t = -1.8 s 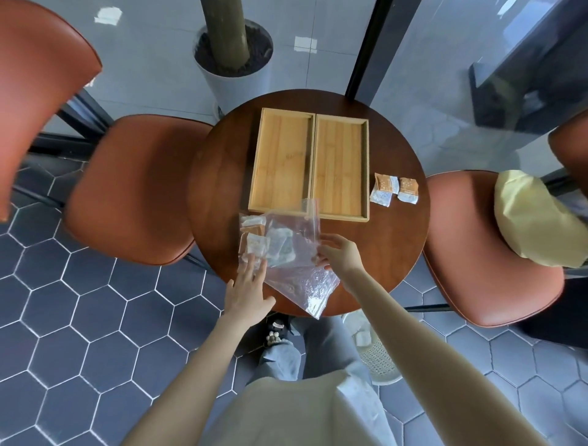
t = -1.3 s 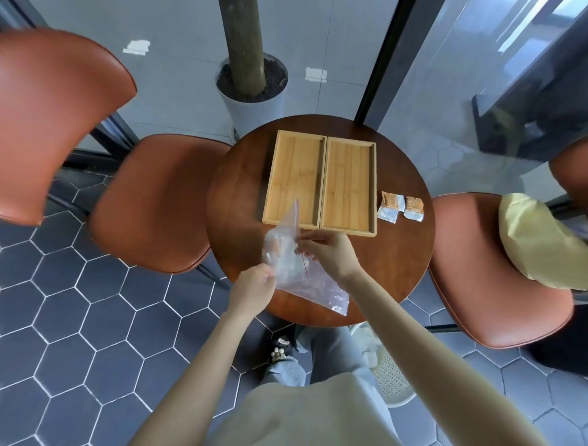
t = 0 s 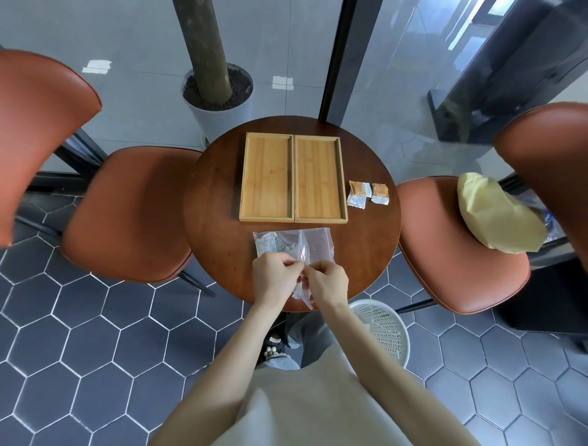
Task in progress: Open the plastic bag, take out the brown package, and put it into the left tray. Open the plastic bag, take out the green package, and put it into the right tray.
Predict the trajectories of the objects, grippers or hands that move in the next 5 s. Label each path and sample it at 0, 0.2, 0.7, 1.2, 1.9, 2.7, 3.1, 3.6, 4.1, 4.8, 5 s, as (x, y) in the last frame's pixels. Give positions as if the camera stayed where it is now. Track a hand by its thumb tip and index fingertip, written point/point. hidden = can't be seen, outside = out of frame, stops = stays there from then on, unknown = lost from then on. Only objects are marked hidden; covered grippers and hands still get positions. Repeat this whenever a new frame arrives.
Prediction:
clear zip plastic bag: (301, 271) (302, 268) (310, 271) (305, 269) (323, 268) (305, 219) (296, 192) (279, 163) (278, 161) (283, 209) (283, 224)
bunch of brown and white packets: hidden hidden (301, 262) (303, 270) (311, 265) (319, 260) (315, 224) (281, 177) (262, 154) (264, 165) (264, 165)
left hand: (300, 264)/(305, 269) (301, 263)/(308, 268) (287, 262)/(285, 270) (294, 259)/(289, 247) (313, 241)/(314, 233) (257, 169)/(264, 172) (260, 221)/(249, 205) (264, 229)/(249, 211) (263, 229)/(250, 211) (218, 192)/(258, 205) (258, 213)/(256, 210)
right hand: (306, 270)/(304, 277) (313, 265)/(304, 270) (346, 254)/(338, 246) (323, 258)/(322, 256) (353, 258)/(340, 257) (335, 234)/(319, 231) (316, 205)/(313, 212) (289, 170)/(293, 167) (284, 154)/(283, 151) (319, 202)/(315, 195) (329, 201)/(319, 204)

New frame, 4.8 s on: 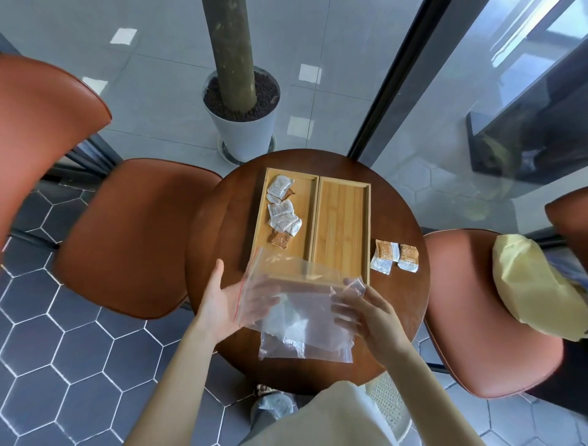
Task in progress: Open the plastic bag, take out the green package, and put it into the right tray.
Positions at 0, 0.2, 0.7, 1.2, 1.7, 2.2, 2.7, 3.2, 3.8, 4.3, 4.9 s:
clear zip plastic bag: (299, 294) (296, 310) (284, 329) (264, 325) (249, 322) stops
clear zip plastic bag: (305, 333) (305, 333) (305, 333) (305, 333) (305, 333) (309, 326) (320, 349) (321, 371) (319, 394) (322, 390) (337, 390)
bunch of green and white packets: (288, 324) (288, 324) (288, 324) (288, 324) (288, 324) (288, 324) hidden hidden hidden hidden (328, 359)
left hand: (226, 261)/(270, 277) (270, 302)/(268, 286) (244, 328)/(246, 319) (230, 316)/(204, 302) (277, 346)/(263, 317) (281, 347)/(267, 313) (282, 345)/(272, 318) (285, 338)/(283, 327) (325, 344)/(322, 343) (322, 347)/(325, 354) (307, 335)/(302, 341)
right hand: (343, 296)/(339, 283) (355, 292)/(342, 291) (335, 316)/(322, 320) (293, 356)/(293, 357) (343, 337)/(349, 330) (343, 328)/(342, 323) (319, 329)/(315, 328) (337, 347)/(327, 344) (318, 355)/(317, 359) (325, 350)/(324, 357) (374, 345)/(372, 340)

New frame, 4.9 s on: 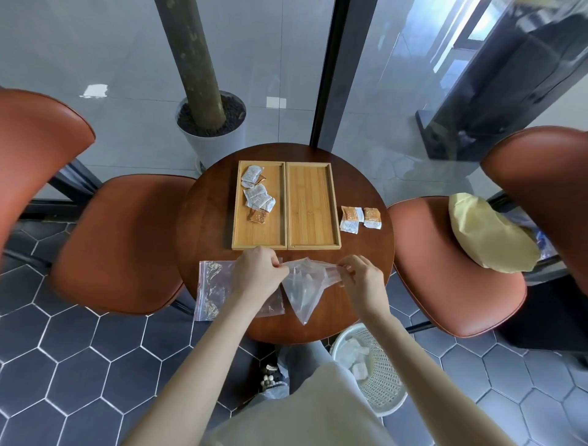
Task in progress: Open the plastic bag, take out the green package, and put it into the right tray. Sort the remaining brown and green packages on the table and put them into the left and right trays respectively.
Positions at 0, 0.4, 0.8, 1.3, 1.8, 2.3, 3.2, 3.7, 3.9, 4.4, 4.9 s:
clear zip plastic bag: (308, 285) (307, 288) (318, 291) (357, 288) (327, 255) (325, 226) (323, 187) (333, 202) (311, 215) (282, 281) (249, 290)
bunch of green and white packets: (305, 287) (305, 291) (312, 290) (345, 289) (345, 284) (348, 251) (305, 205) stops
left hand: (283, 265)/(280, 271) (301, 284)/(289, 285) (300, 283)/(300, 279) (339, 258)/(340, 260) (294, 211)/(298, 215) (275, 257)/(265, 238) (271, 267)/(264, 239) (271, 253)/(263, 239) (257, 217)/(263, 228) (252, 276)/(252, 269) (218, 285)/(215, 279)
right hand: (341, 268)/(339, 265) (321, 287)/(321, 267) (339, 279)/(337, 268) (342, 284)/(324, 283) (354, 270)/(339, 270) (354, 236)/(351, 239) (335, 182)/(334, 181) (346, 196)/(345, 195) (334, 210)/(334, 209) (325, 249)/(319, 254) (289, 305)/(291, 304)

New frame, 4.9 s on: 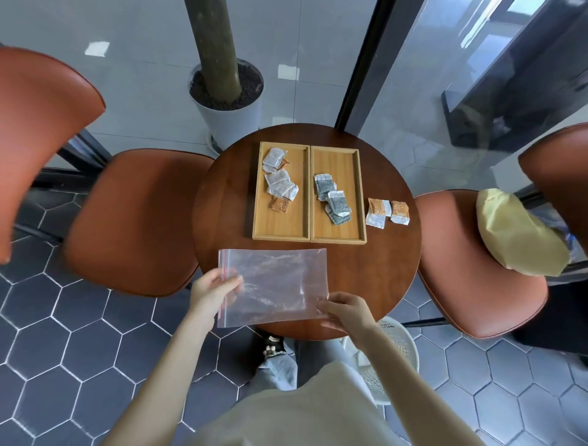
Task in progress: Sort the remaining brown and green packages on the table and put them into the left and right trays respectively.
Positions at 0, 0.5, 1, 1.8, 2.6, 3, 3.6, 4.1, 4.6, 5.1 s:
clear zip plastic bag: (273, 286) (262, 278) stops
brown packet with white end: (379, 207) (379, 207) (379, 207) (379, 207) (383, 208) (385, 203) (353, 185) (286, 207) (278, 216) (281, 213)
brown packet with white end: (400, 212) (400, 212) (400, 212) (400, 212) (400, 210) (398, 211) (376, 186) (308, 206) (296, 218) (298, 219)
left hand: (241, 280)/(238, 274) (233, 272)/(209, 263) (248, 305)/(243, 275) (322, 215)/(311, 221) (373, 216)/(372, 202) (377, 204)/(378, 197) (350, 181)/(344, 188) (279, 215)/(277, 205) (274, 235)/(272, 223) (288, 217)/(277, 207)
right hand: (316, 306)/(318, 304) (299, 293)/(305, 295) (294, 304)/(284, 281) (363, 237)/(357, 239) (399, 213)/(411, 214) (397, 213)/(403, 211) (383, 186)/(378, 184) (310, 207)/(312, 203) (297, 213)/(301, 201) (284, 196)/(277, 181)

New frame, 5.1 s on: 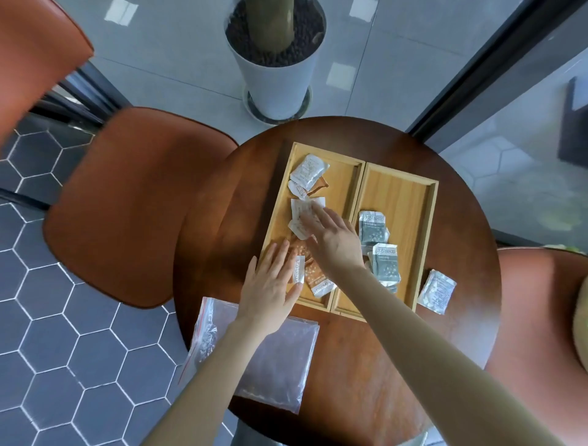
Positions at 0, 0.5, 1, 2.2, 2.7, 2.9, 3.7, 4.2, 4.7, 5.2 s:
bunch of brown and white packets: (307, 195) (314, 204) stops
green packet with white back: (436, 292) (436, 292) (436, 292) (436, 292) (427, 288) (436, 286) (428, 288) (429, 291) (434, 287) (353, 291)
green packet with white back: hidden hidden hidden hidden hidden (439, 304) (441, 303) (468, 313) (481, 309) (386, 294)
left hand: (304, 279)/(294, 249) (302, 276)/(294, 251) (307, 270)/(300, 240) (309, 252)/(301, 216) (397, 278)/(397, 273) (421, 298)/(431, 290) (427, 305)/(434, 279) (437, 303)/(443, 269) (446, 286)/(446, 283) (345, 310)/(358, 306)
right hand: (308, 237)/(303, 212) (326, 213)/(320, 205) (336, 234)/(339, 218) (335, 248)/(333, 223) (442, 289)/(437, 270) (451, 309)/(455, 294) (440, 307)/(443, 305) (471, 328)/(466, 319) (483, 311)/(485, 310) (400, 310)/(394, 297)

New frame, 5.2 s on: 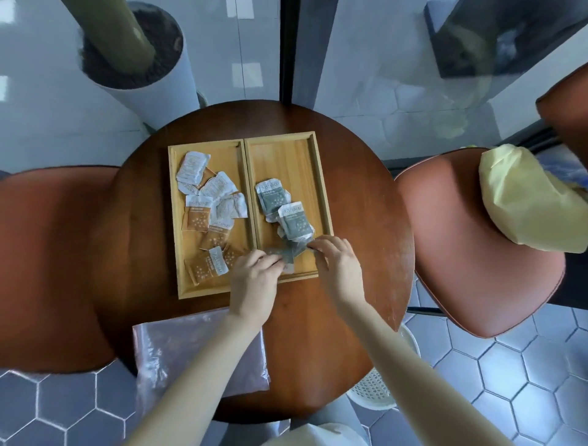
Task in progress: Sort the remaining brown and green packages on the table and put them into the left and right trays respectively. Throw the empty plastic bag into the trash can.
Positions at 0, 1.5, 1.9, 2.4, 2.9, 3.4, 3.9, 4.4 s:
clear zip plastic bag: (200, 359) (200, 359) (200, 359) (200, 359) (204, 355) (200, 367) (215, 426) outside
clear zip plastic bag: (203, 359) (203, 359) (203, 359) (203, 359) (207, 355) (202, 365) (216, 422) outside
bunch of green and white packets: (284, 211) (286, 183) stops
green packet with white back: (280, 258) hidden (281, 234) (275, 233) stops
left hand: (274, 277)/(283, 268) (287, 218)/(278, 191) (274, 219)/(270, 203) (180, 347)/(184, 331) (167, 380)/(160, 362) (149, 397)/(150, 398) outside/(184, 434) (57, 400)/(160, 382)
right hand: (318, 256)/(309, 246) (300, 217)/(296, 207) (293, 232)/(288, 216) (252, 361)/(242, 355) (253, 380)/(246, 344) (252, 382)/(242, 345) (231, 379)/(249, 309) outside

